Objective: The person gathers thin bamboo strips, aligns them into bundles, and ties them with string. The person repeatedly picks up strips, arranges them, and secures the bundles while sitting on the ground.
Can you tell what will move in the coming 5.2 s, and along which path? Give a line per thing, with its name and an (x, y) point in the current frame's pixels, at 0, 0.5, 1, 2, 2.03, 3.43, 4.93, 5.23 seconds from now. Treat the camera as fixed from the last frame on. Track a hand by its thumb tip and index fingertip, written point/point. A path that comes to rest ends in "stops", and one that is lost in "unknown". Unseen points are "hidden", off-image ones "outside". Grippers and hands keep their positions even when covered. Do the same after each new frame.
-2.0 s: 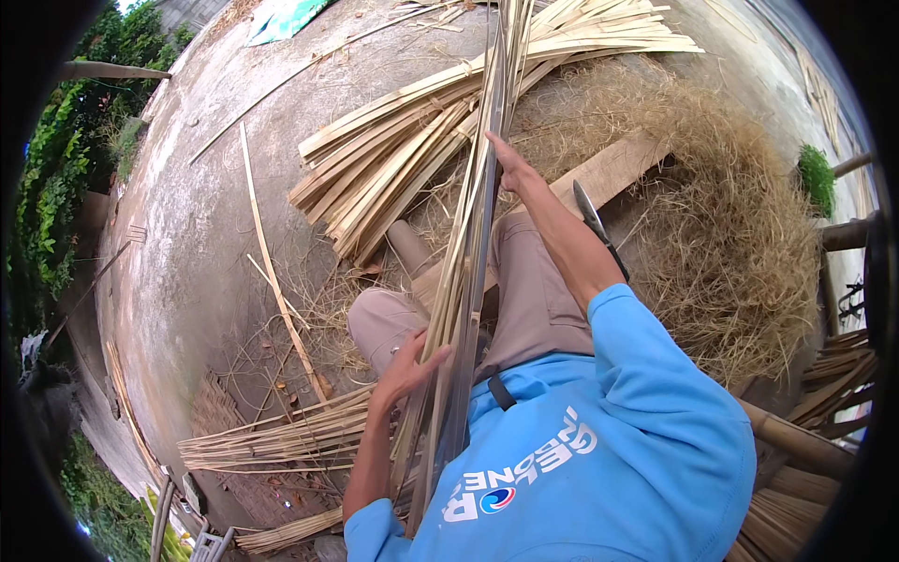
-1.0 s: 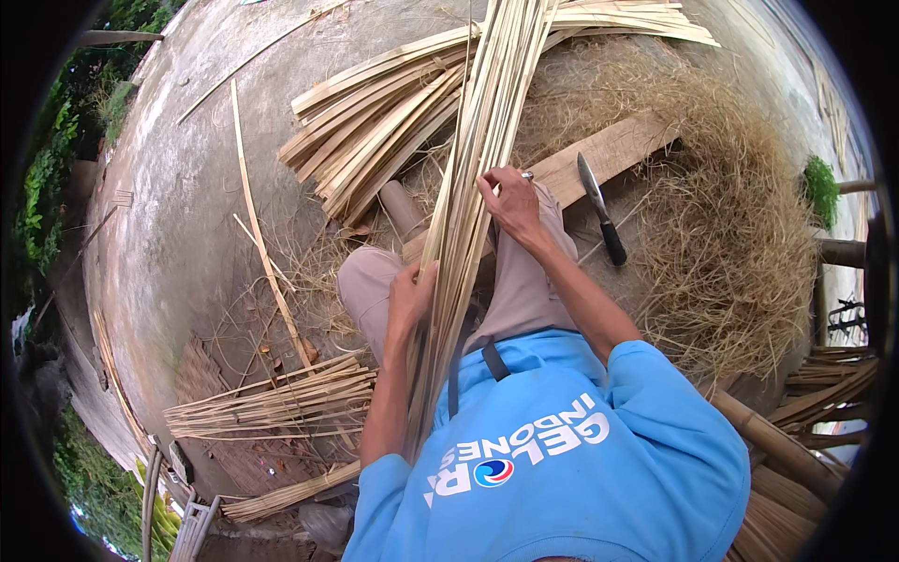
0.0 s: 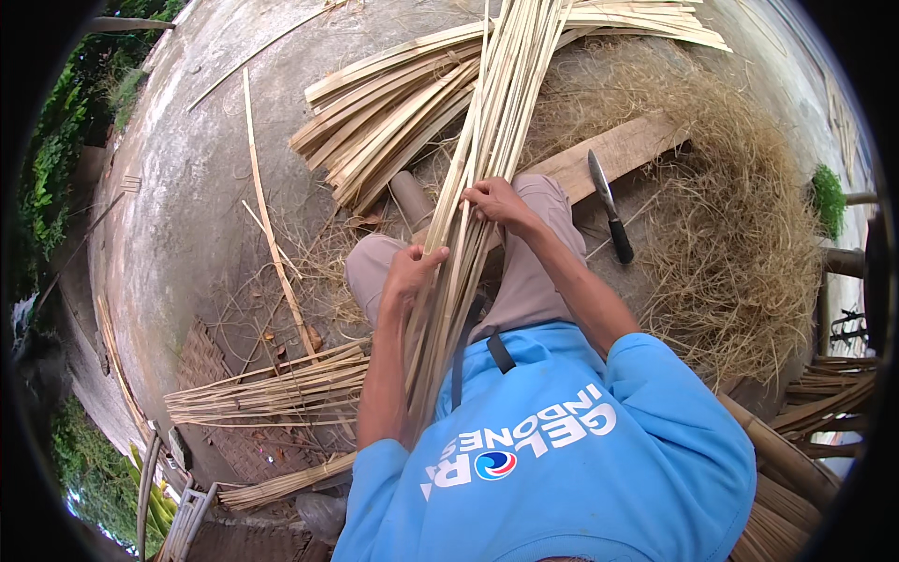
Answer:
bundle of thin bamboo strips: (468, 211) (469, 212) (466, 221) (466, 221) (465, 223) (458, 223) stops
left hand: (445, 250)/(438, 258) (455, 251)/(447, 248) (434, 245)/(426, 244) (455, 258)/(454, 256) (457, 260)/(456, 259) (441, 265)/(439, 267) (443, 274)/(439, 272) (445, 275)/(442, 272)
right hand: (463, 190)/(467, 202) (463, 186)/(464, 202) (451, 203)/(470, 206) (479, 222)/(494, 212) (479, 224)/(491, 217) (464, 225)/(474, 218) (475, 225)/(469, 226) (473, 225)/(469, 227)

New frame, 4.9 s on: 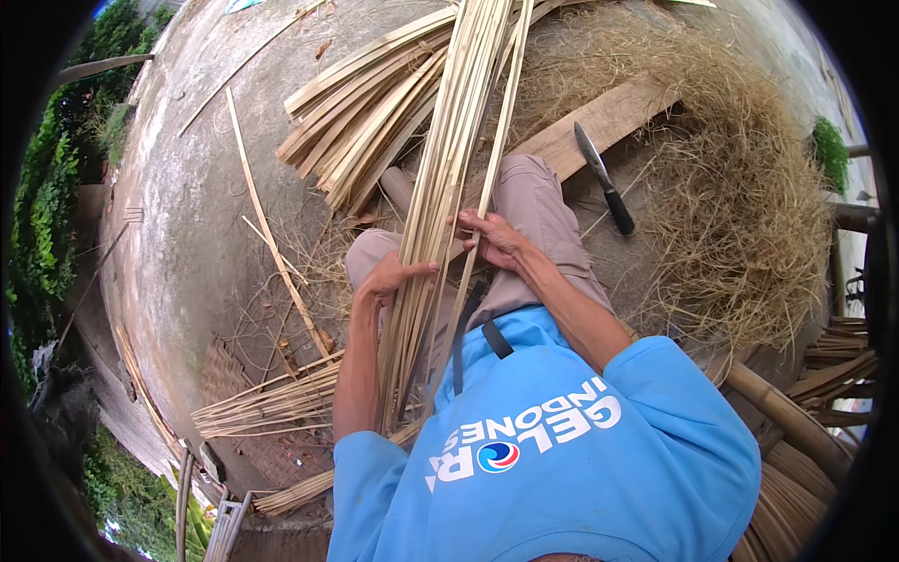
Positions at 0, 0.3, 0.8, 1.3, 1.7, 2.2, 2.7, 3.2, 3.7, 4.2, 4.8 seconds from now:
bundle of thin bamboo strips: (440, 214) (438, 214) (441, 215) (451, 202) (454, 206) (450, 208) (447, 207) (451, 207) (460, 188) (456, 179) (459, 187)
left hand: (436, 267)/(433, 265) (438, 268)/(436, 264) (450, 271)/(446, 256) (445, 270)/(440, 261) (449, 267)/(446, 257) (450, 268)/(450, 262) (442, 267)/(446, 263) (445, 258)/(448, 266) (459, 266)/(455, 263) (456, 270)/(456, 271) (446, 250)/(456, 265)
right hand: (462, 214)/(457, 216) (461, 214)/(457, 216) (453, 215)/(455, 221) (478, 196)/(472, 210) (473, 195)/(482, 206) (469, 197)/(467, 198) (471, 199)/(461, 200) (456, 201)/(460, 209) (475, 191)/(480, 206) (448, 172)/(448, 187) (458, 179)/(463, 203)

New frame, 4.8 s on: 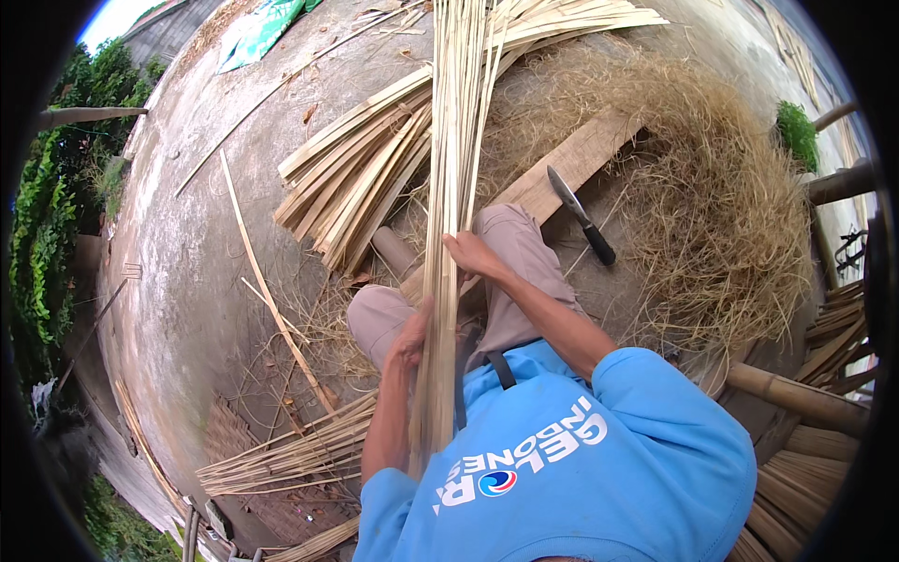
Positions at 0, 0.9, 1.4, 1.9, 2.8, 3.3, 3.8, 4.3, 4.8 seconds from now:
bundle of thin bamboo strips: (445, 242) (449, 226) (449, 217) (442, 219) (431, 224) (454, 221) (433, 272) (435, 293) (425, 294)
left hand: (439, 300)/(450, 314) (462, 340)/(457, 341) (460, 340)/(458, 341) (447, 341)/(443, 344) (436, 403)/(429, 397) (456, 296)/(454, 294) (444, 298)/(446, 295) (306, 540)/(321, 531) (353, 484)/(362, 457)
right hand: (444, 234)/(451, 256) (461, 176)/(473, 177) (467, 172)/(466, 177) (457, 176)/(468, 178) (423, 188)/(408, 193) (457, 139)/(450, 145) (422, 244)/(417, 256) (424, 238)/(421, 246) (425, 238)/(419, 244)

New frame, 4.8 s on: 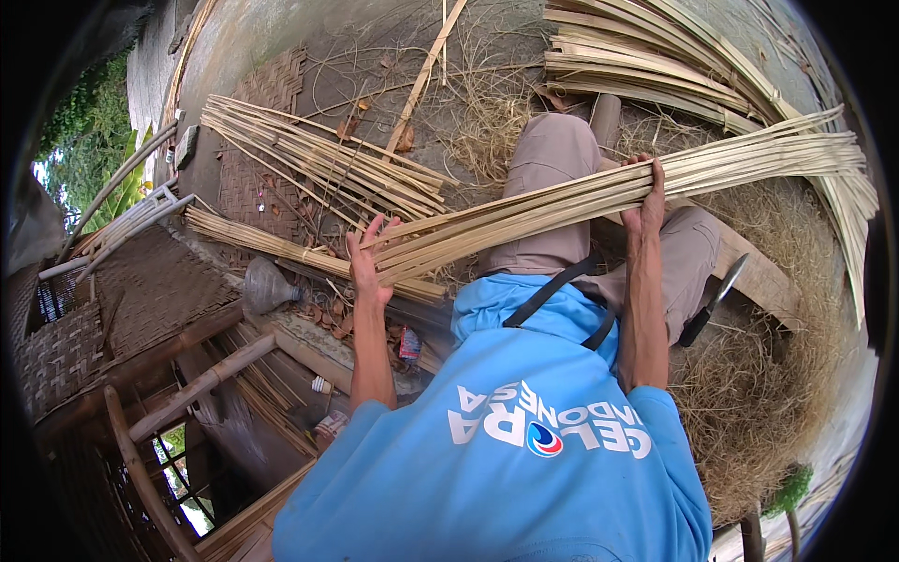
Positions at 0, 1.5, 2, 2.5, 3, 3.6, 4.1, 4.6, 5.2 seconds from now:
bundle of thin bamboo strips: (611, 191) (665, 197) (649, 200) (648, 231) (652, 234) (653, 237) (678, 226) (662, 219) (657, 188)
flat bamboo tying strip: hidden hidden hidden hidden hidden hidden (434, 18) (759, 188) (636, 228)
left hand: (349, 233)/(382, 217) (482, 263)/(477, 258) (598, 232)/(586, 167) (615, 269)/(604, 269) (632, 269)/(628, 267) (632, 275)/(627, 274) (628, 271)/(625, 269) (628, 259)/(623, 254) (629, 220)/(622, 214)
right hand: (655, 161)/(643, 156) (702, 176)/(677, 168) (689, 172)/(672, 164) (670, 207)/(662, 204) (671, 213)/(677, 218) (457, 199)/(464, 186) outside (780, 172)/(786, 167) (640, 233)/(633, 215)

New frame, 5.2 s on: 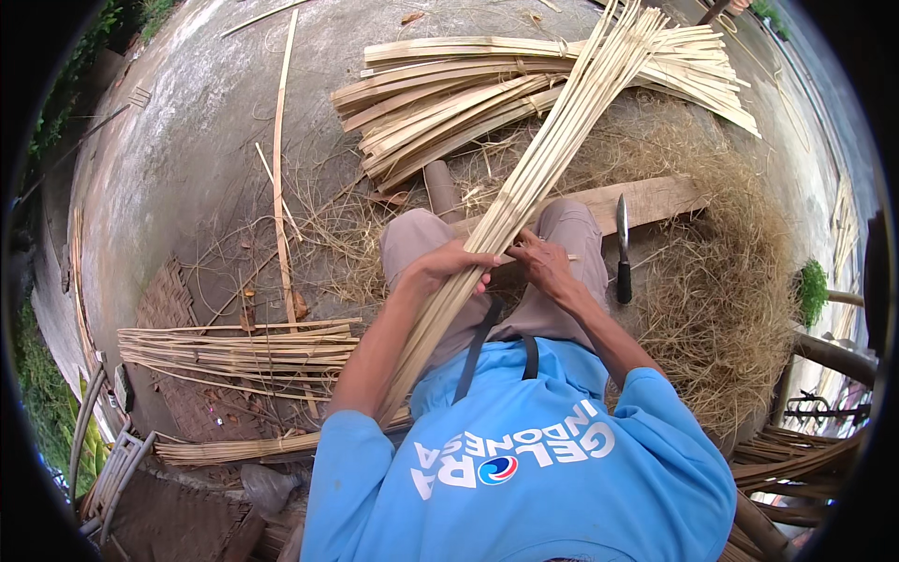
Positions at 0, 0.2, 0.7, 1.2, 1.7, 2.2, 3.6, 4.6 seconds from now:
bundle of thin bamboo strips: (506, 218) (505, 225) (519, 220) (520, 225) (518, 232) (518, 235) (517, 242) (528, 269)
flat bamboo tying strip: (514, 257) (509, 265) (493, 257) (494, 263) (506, 243) (504, 241) (674, 179) hidden
left hand: (500, 262)/(494, 259) (504, 267)/(499, 264) (513, 278)/(509, 272) (522, 264)/(505, 260) (515, 256)/(491, 251) (515, 259)/(492, 255) (521, 279)/(506, 281) (533, 305)/(529, 307)
right hand: (520, 258)/(505, 249) (537, 273)/(525, 261) (503, 261)/(489, 260) (497, 251)/(490, 244) (532, 232)/(535, 230) (516, 223)/(525, 219) (666, 189)/(680, 184) (553, 216)/(563, 207)

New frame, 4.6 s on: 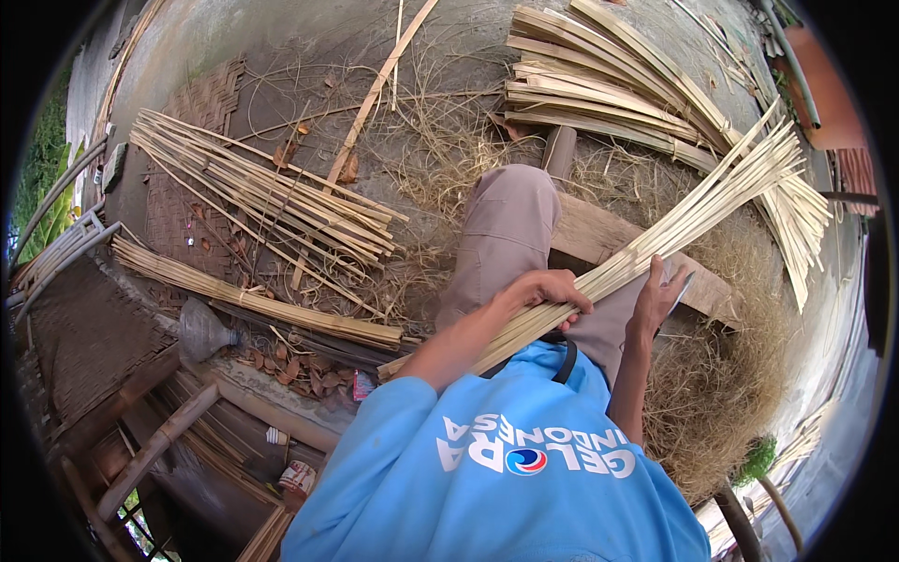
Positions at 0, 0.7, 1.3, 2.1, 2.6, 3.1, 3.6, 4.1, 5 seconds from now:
bundle of thin bamboo strips: (604, 278) (640, 251) (603, 281) (601, 294) (641, 243) (607, 269) (604, 268) (624, 244) (603, 255)
thin bamboo tying string: hidden hidden hidden hidden (434, 102) (634, 88) (619, 106) (737, 175) (601, 292)
left hand: (590, 312)/(582, 311) (592, 311)/(587, 312) (593, 311)/(583, 312) (590, 319)/(583, 317) (590, 307)/(582, 310) (588, 308)/(577, 309) (586, 301)/(576, 303) (586, 287)/(579, 284) (593, 273)/(591, 263)
right hand: (655, 252)/(662, 250) (411, 134)/(421, 134) (765, 43)/(746, 30) (364, 193)/(366, 194) (440, 66)/(425, 71) (625, 103)/(618, 105) (631, 108)/(626, 120) (746, 213)/(730, 211) (617, 314)/(617, 306)

